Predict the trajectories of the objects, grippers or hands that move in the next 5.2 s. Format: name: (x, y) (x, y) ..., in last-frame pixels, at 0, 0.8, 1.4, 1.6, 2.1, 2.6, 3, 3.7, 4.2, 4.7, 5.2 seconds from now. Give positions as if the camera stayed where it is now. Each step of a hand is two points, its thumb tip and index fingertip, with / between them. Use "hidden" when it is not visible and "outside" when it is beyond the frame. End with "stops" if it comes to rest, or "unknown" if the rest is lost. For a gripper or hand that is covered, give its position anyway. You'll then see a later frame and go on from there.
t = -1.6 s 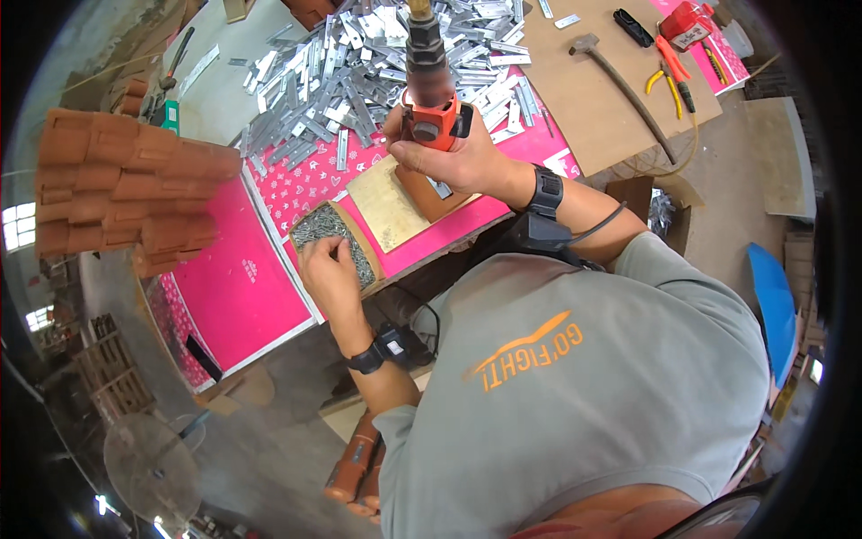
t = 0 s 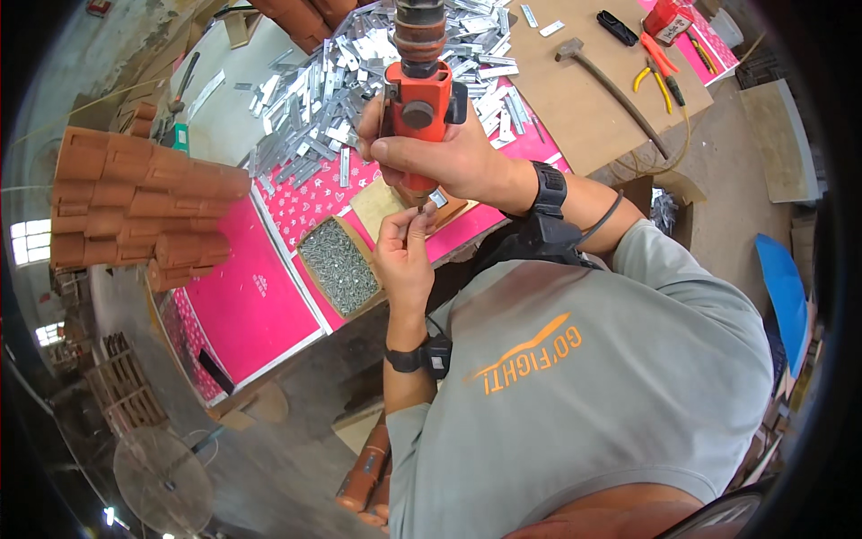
orange pneumatic screwdriver: (419, 105) (406, 101) (420, 103) (419, 106) (406, 111) (455, 128) (456, 133) (458, 130) (456, 130) stops
brown cylindrical furniture leg: (438, 205) (435, 197) (433, 193) (432, 192) (433, 192) (441, 187) (433, 188) (432, 191) (439, 193) stops
flat metal bracket: (345, 166) (345, 166) (345, 166) (345, 166) (345, 166) (345, 166) (345, 166) (345, 166) (341, 165) (387, 155) (398, 155)
small silver screw: (420, 209) (416, 169) hidden hidden hidden hidden hidden hidden hidden hidden hidden
left hand: (420, 215)/(420, 212) (420, 180)/(412, 174) (467, 211)/(398, 165) (467, 211)/(401, 164) (469, 210)/(404, 164) (457, 213)/(418, 153) (442, 222)/(395, 170) (432, 233)/(385, 183) (346, 175)/(332, 163) (396, 156)/(369, 131) (406, 153)/(386, 134)
right hand: (374, 150)/(368, 136) (374, 133)/(370, 118) (383, 133)/(381, 124) (383, 135)/(382, 127) (378, 148)/(374, 128) (432, 152)/(430, 135) (435, 156)/(432, 137) (439, 154)/(437, 139) (438, 152)/(437, 138) (435, 154)/(430, 133) (433, 156)/(429, 133)

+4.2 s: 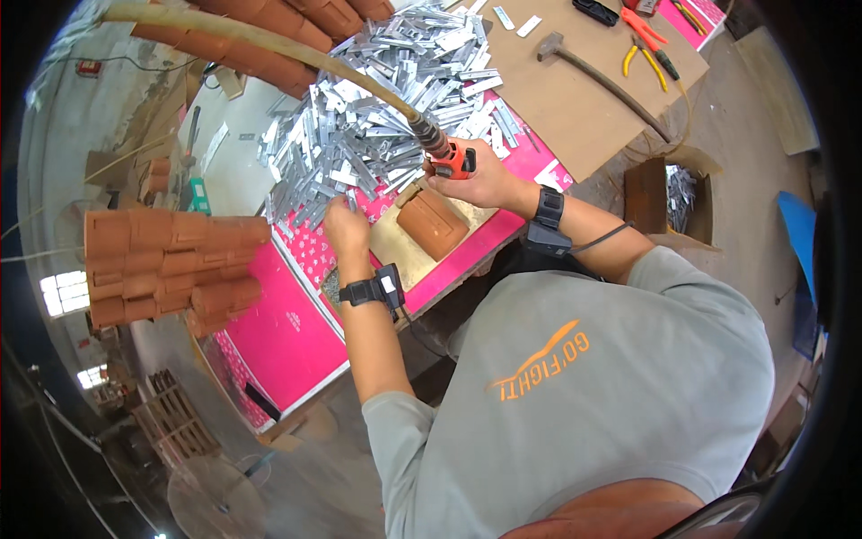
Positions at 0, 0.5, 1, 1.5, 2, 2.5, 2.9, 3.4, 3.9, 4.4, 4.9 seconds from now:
flat metal bracket: (352, 201) (388, 190) (400, 187) (407, 196) (416, 198) (415, 198) (404, 203) stops
left hand: (358, 209)/(343, 199) (397, 189)/(369, 169) (407, 183)/(386, 166) (415, 191)/(397, 173) (423, 194)/(406, 174) (419, 193)/(404, 181) (405, 196)/(396, 188) (410, 201)/(385, 177) (415, 202)/(392, 177) (420, 201)/(399, 178) (409, 197)/(392, 185)

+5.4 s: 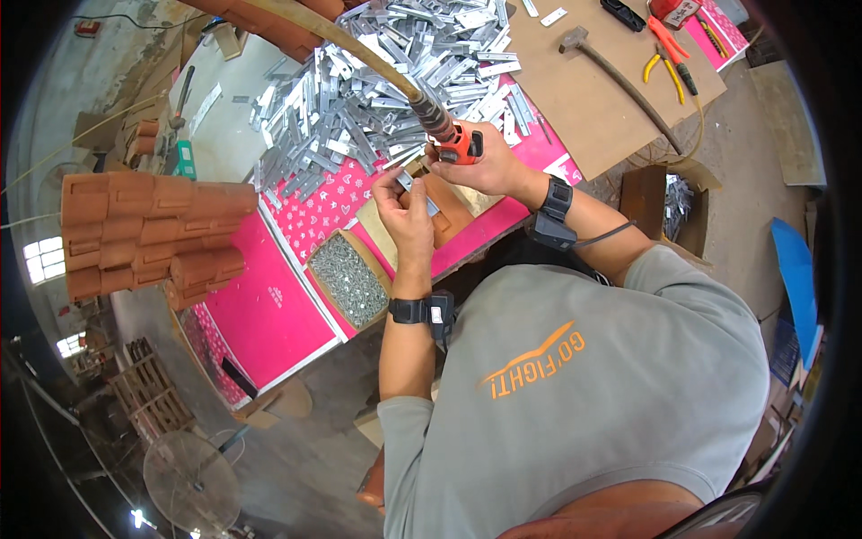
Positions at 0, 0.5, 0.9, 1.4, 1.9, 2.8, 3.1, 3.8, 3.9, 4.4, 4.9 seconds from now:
orange pneumatic screwdriver: (455, 143) (455, 143) (453, 142) (455, 143) (455, 142) (462, 141) (456, 141) (458, 138) (455, 137) (432, 126) (424, 151)
flat metal bracket: (418, 193) (428, 208) stops
small silver screw: hidden hidden hidden hidden hidden hidden hidden (329, 277) (343, 270) (434, 231) (444, 232)
left hand: (416, 179)/(400, 170) (414, 189)/(408, 180) (412, 189)/(413, 184) (415, 196)/(413, 185) (414, 193)/(411, 184) (359, 259)/(344, 249) (358, 275)/(350, 271) (336, 276)/(333, 276) (344, 271)/(341, 269) (431, 237)/(436, 226) (444, 240)/(443, 234)
right hand: (437, 170)/(432, 152) (437, 171)/(432, 151) (436, 170)/(430, 151) (437, 170)/(432, 153) (437, 169)/(432, 152) (440, 168)/(436, 150) (437, 169)/(432, 151) (437, 167)/(433, 148) (434, 166)/(431, 147) (385, 193)/(379, 171) (380, 207)/(375, 185)

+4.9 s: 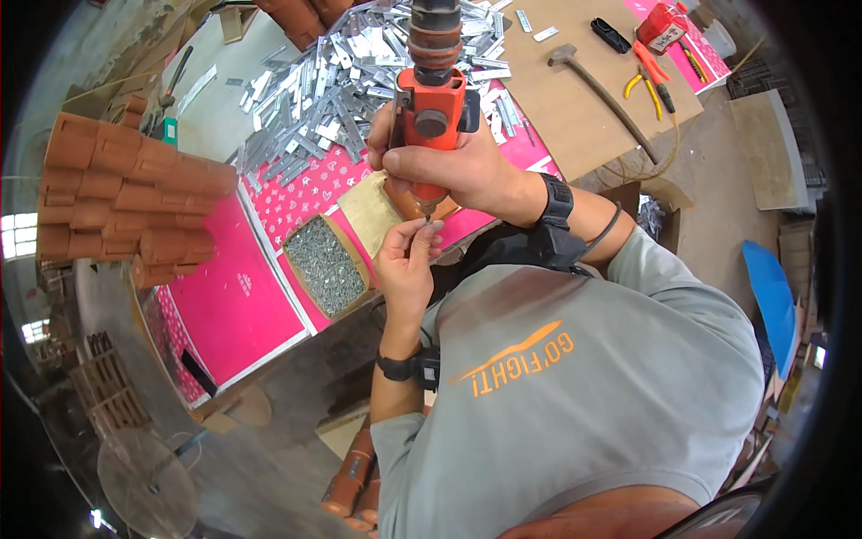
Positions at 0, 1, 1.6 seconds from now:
orange pneumatic screwdriver: (431, 113) (445, 125) (408, 132)
small silver screw: (428, 220) (437, 214) (422, 197)
left hand: (428, 227)/(427, 223) (438, 222)/(427, 218) (425, 203)/(417, 197)
right hand: (383, 162)/(378, 143) (399, 172)/(392, 147) (378, 169)/(372, 149)

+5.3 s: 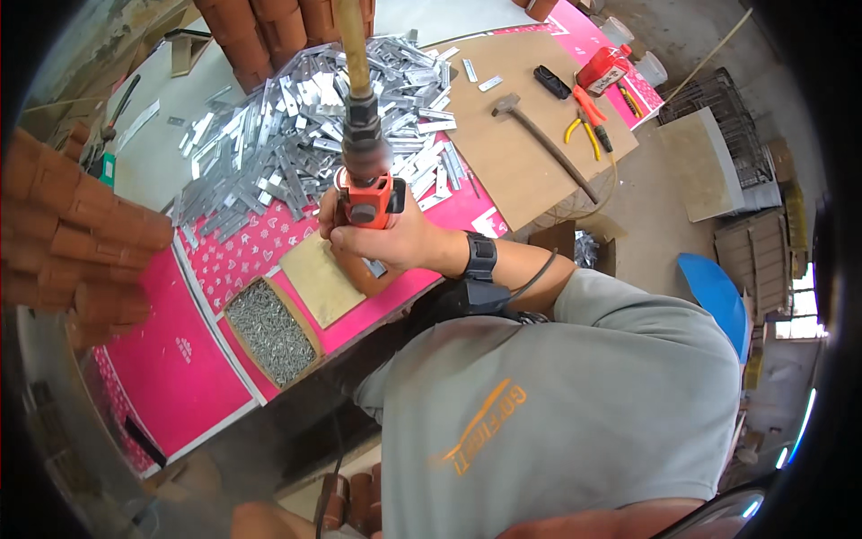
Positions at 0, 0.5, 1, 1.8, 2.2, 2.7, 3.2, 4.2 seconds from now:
orange pneumatic screwdriver: (366, 199) (378, 187) (379, 190) (395, 135) (384, 142) (383, 160) (339, 165) (341, 182)
small silver screw: hidden hidden hidden (339, 273) (363, 260) (367, 260) (354, 237) hidden
right hand: (334, 243)/(324, 213) (338, 235)/(328, 209) (343, 233)/(335, 213) (342, 194)/(332, 174) (332, 203)/(321, 180) (332, 221)/(326, 197) (312, 210)/(301, 181) (314, 219)/(305, 197)

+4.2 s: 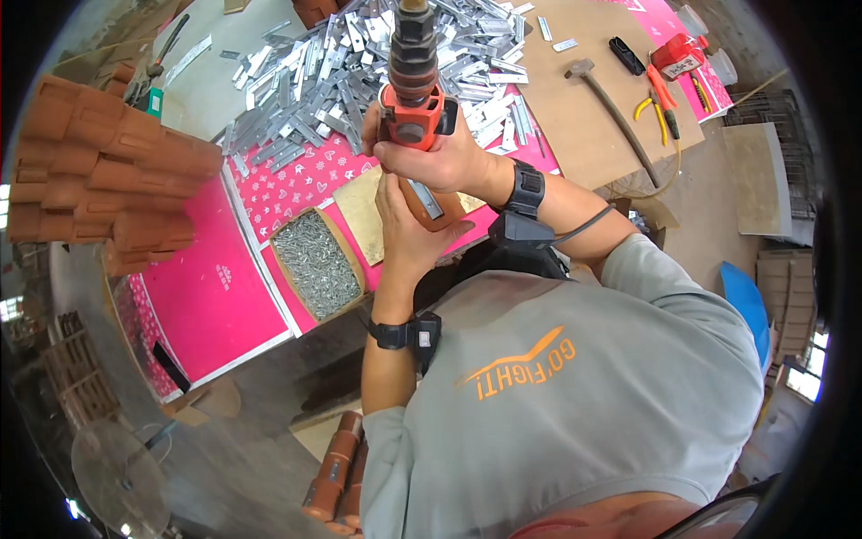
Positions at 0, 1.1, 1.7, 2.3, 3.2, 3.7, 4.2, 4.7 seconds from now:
orange pneumatic screwdriver: (412, 120) (467, 136) (463, 144) (472, 119) (457, 117) (455, 136) stops
brown cylindrical furniture leg: (431, 201) (422, 196) (418, 197) (380, 331) (382, 513) hidden hidden hidden
flat metal bracket: (426, 198) (439, 182) (431, 193) (387, 346) hidden hidden hidden hidden
left hand: (464, 217)/(405, 165) (440, 224)/(400, 161) (436, 219)/(392, 182) (407, 340)/(340, 339) (391, 485)/(366, 520) (318, 441)/(294, 445) unknown
right hand: (380, 154)/(372, 131) (444, 156)/(443, 140) (444, 166)/(439, 148) (449, 134)/(444, 125) (435, 135)/(429, 129) (437, 165)/(430, 151) stops

